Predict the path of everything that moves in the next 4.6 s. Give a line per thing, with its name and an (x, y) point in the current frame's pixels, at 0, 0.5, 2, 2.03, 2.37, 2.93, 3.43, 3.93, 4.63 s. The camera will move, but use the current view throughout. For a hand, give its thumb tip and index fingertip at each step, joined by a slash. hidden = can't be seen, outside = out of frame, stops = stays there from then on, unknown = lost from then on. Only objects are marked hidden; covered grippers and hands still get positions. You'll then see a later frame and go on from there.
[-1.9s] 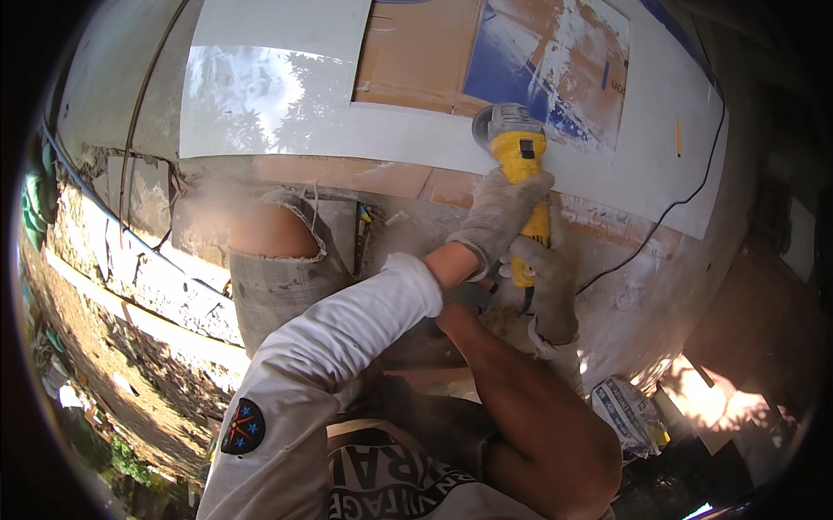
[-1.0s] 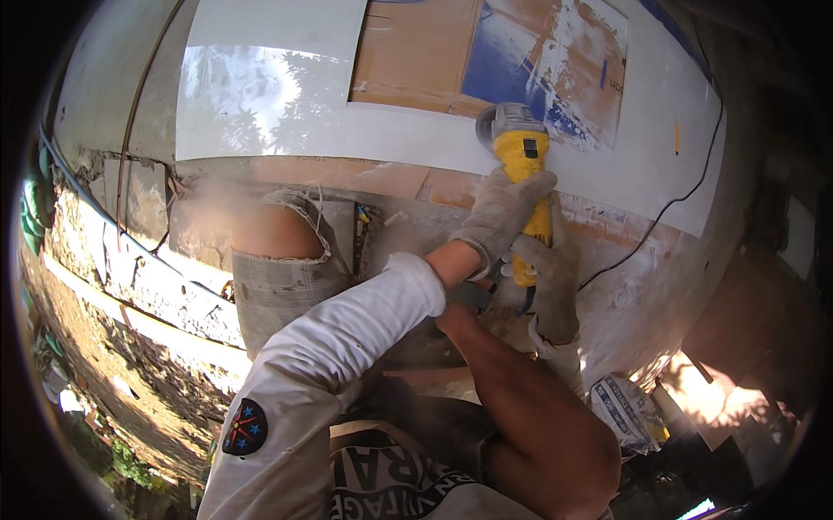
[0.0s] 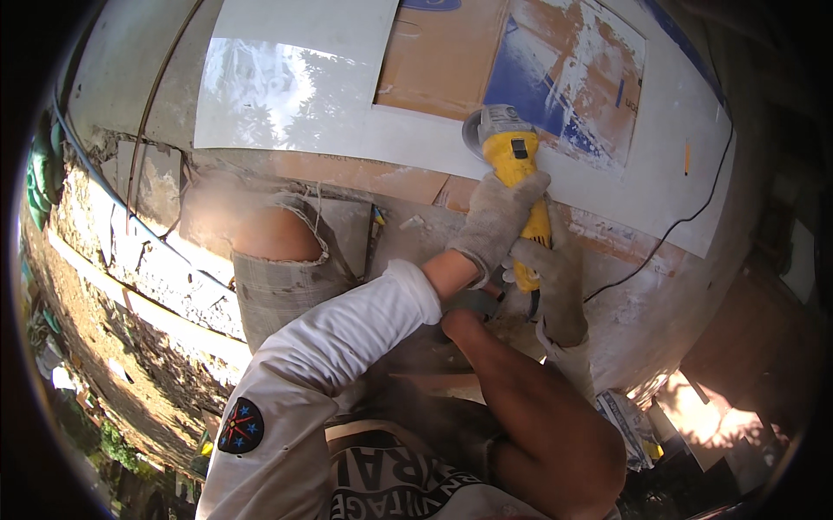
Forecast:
yellow angle grinder: (515, 173) (531, 180) (521, 179) (522, 179) (533, 178) (541, 180) (566, 196) (532, 182) (541, 184)
left hand: (543, 177)/(533, 183) (555, 184)/(544, 187) (549, 181)/(539, 189) (550, 181)/(539, 189) (560, 182)/(547, 186) (567, 185)/(554, 188) (587, 201)/(575, 206) (560, 188)/(549, 190) (565, 189)/(553, 194)
right hand: (517, 239)/(524, 198) (531, 247)/(537, 202) (522, 245)/(528, 207) (523, 245)/(528, 208) (533, 242)/(537, 208) (541, 244)/(544, 211) (561, 259)/(567, 214) (537, 252)/(542, 204) (541, 249)/(542, 214)

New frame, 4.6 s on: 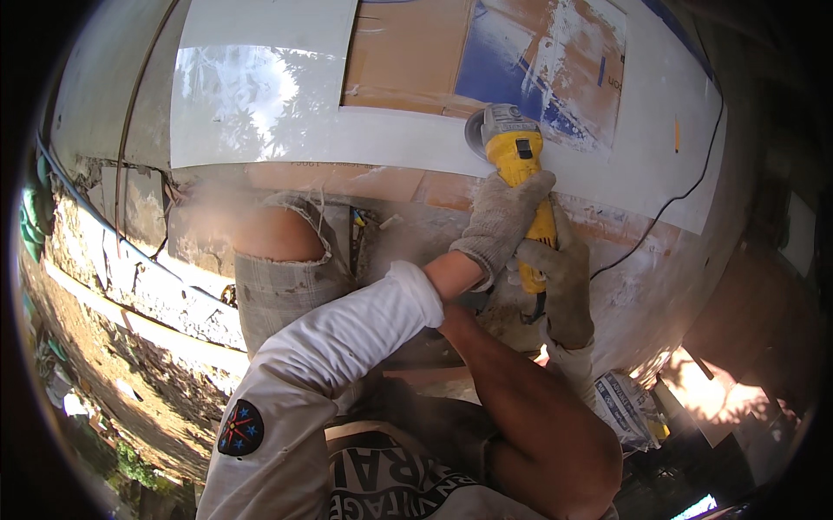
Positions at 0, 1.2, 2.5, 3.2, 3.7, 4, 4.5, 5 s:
yellow angle grinder: (521, 173) (528, 179) (557, 187) (531, 178) (545, 183) (556, 188) (542, 183) (522, 175)
left hand: (547, 176)/(536, 181) (554, 182)/(545, 186) (579, 191)/(571, 196) (556, 183)/(547, 186) (571, 186)/(559, 192) (578, 191)/(568, 195) (565, 189)/(555, 190) (548, 177)/(540, 180)
right hand: (523, 242)/(524, 204) (529, 247)/(531, 217) (556, 251)/(558, 214) (535, 248)/(531, 211) (544, 250)/(548, 213) (554, 253)/(557, 214) (539, 251)/(544, 216) (524, 244)/(527, 209)

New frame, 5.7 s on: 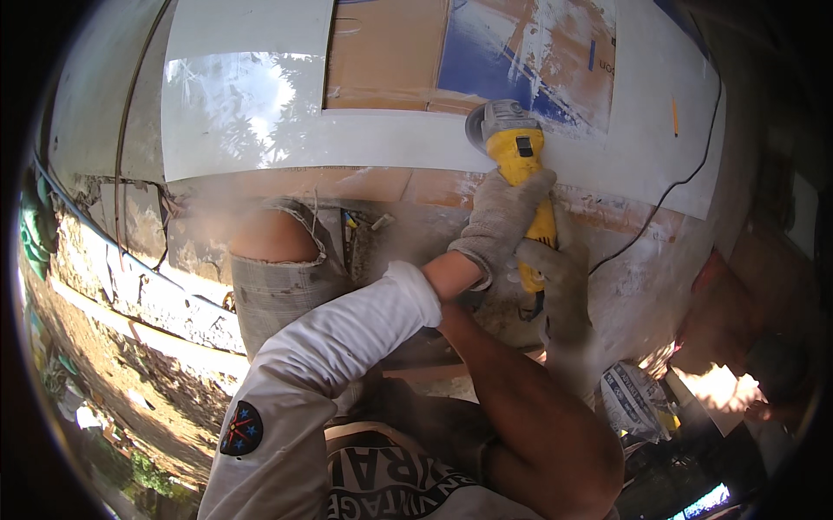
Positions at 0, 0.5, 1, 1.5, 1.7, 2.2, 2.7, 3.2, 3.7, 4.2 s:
yellow angle grinder: (522, 170) (512, 167) (515, 169) (498, 162) (518, 168) (502, 163) (521, 169) (523, 168) (505, 162) (536, 171)
left hand: (547, 175)/(539, 177) (541, 167)/(533, 172) (542, 169)/(533, 173) (527, 162)/(517, 166) (545, 169)/(537, 174) (532, 163)/(522, 166) (547, 168)/(540, 174) (552, 172)/(542, 175) (536, 160)/(525, 166) (561, 174)/(550, 180)
right hand: (521, 240)/(527, 203) (513, 238)/(516, 205) (514, 239)/(517, 205) (503, 233)/(507, 192) (518, 240)/(523, 205) (506, 233)/(509, 195) (522, 240)/(529, 197) (528, 243)/(533, 199) (515, 233)/(518, 188) (540, 242)/(544, 199)

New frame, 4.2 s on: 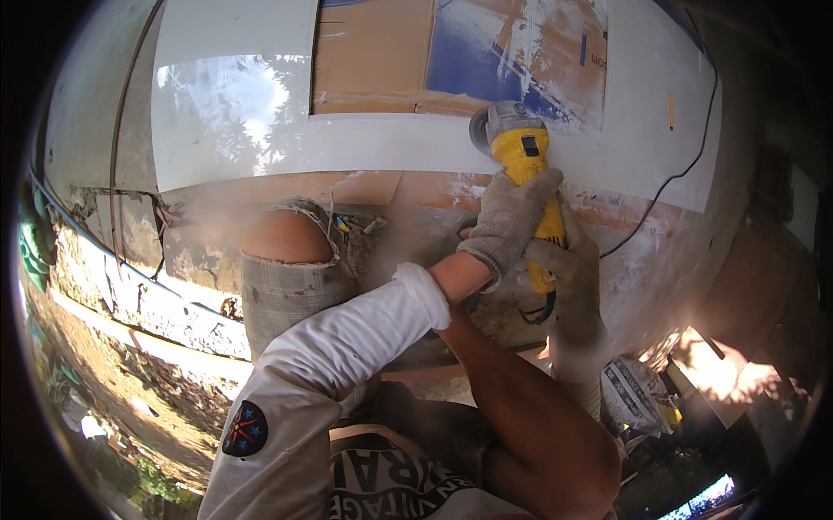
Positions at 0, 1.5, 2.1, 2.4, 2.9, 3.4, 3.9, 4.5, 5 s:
yellow angle grinder: (527, 170) (527, 170) (564, 182) (554, 181) (514, 165) (532, 172) (545, 176) (544, 175) (517, 168)
left hand: (553, 172)/(542, 178) (554, 170)/(544, 177) (586, 188)/(575, 194) (576, 188)/(565, 195) (543, 165)/(535, 171) (559, 172)/(550, 179) (570, 181)/(561, 186) (568, 178)/(557, 184) (546, 170)/(538, 175)
right hand: (533, 243)/(536, 199) (531, 240)/(533, 197) (560, 247)/(562, 208) (555, 253)/(557, 208) (524, 240)/(525, 187) (537, 243)/(541, 194) (545, 243)/(549, 202) (542, 241)/(549, 196) (525, 241)/(527, 189)

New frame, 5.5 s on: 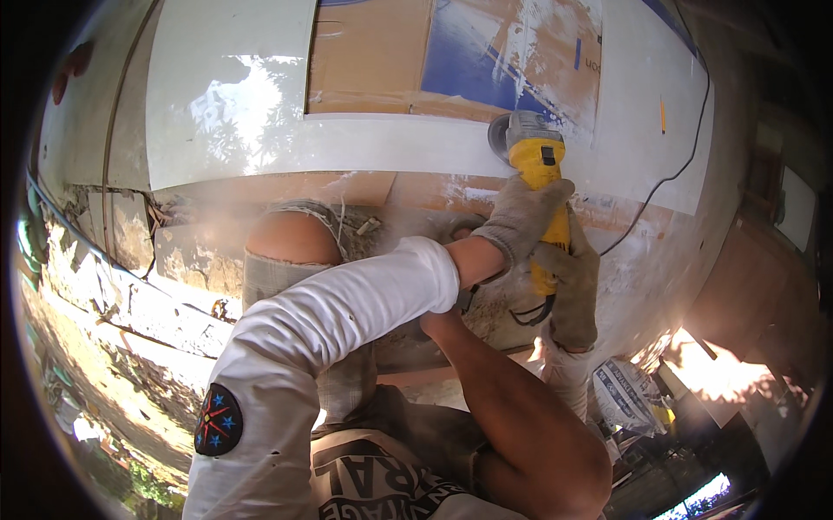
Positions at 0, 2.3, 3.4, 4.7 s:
yellow angle grinder: (543, 179) (512, 173) (497, 169) (513, 168)
left hand: (567, 184)/(557, 189) (539, 176)/(530, 180) (527, 172)/(519, 178) (540, 168)/(530, 176)
right hand: (541, 244)/(546, 204) (516, 241)/(521, 200) (501, 242)/(506, 202) (515, 235)/(517, 194)

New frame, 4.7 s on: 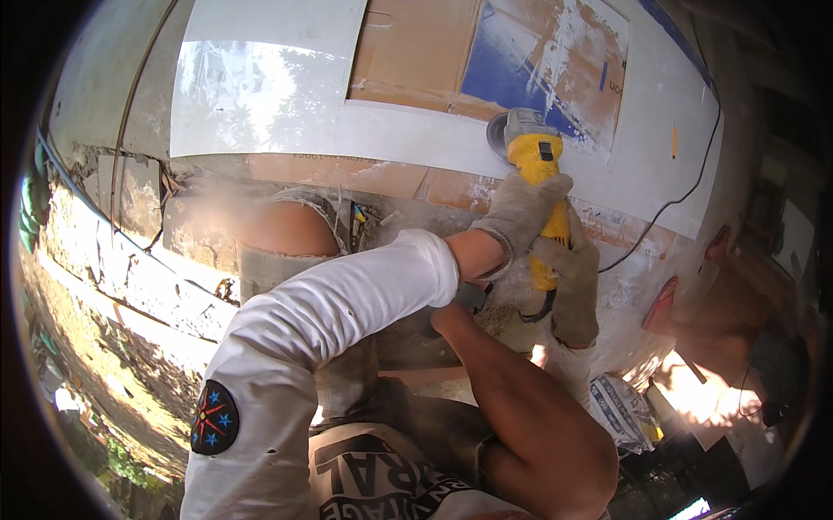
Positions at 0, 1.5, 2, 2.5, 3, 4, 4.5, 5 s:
yellow angle grinder: (540, 175) (577, 194) (577, 199) (574, 197) (572, 197) (573, 195) (568, 191) (576, 194)
left hand: (564, 178)/(553, 185) (596, 201)/(586, 206) (594, 208)/(583, 211) (591, 207)/(580, 210) (590, 206)/(579, 210) (589, 206)/(576, 210) (589, 199)/(579, 204) (594, 202)/(582, 206)
right hand: (541, 237)/(543, 200) (573, 247)/(576, 218) (571, 253)/(570, 226) (570, 251)/(566, 225) (567, 250)/(567, 229) (570, 253)/(564, 225) (565, 248)/(560, 223) (574, 247)/(569, 220)

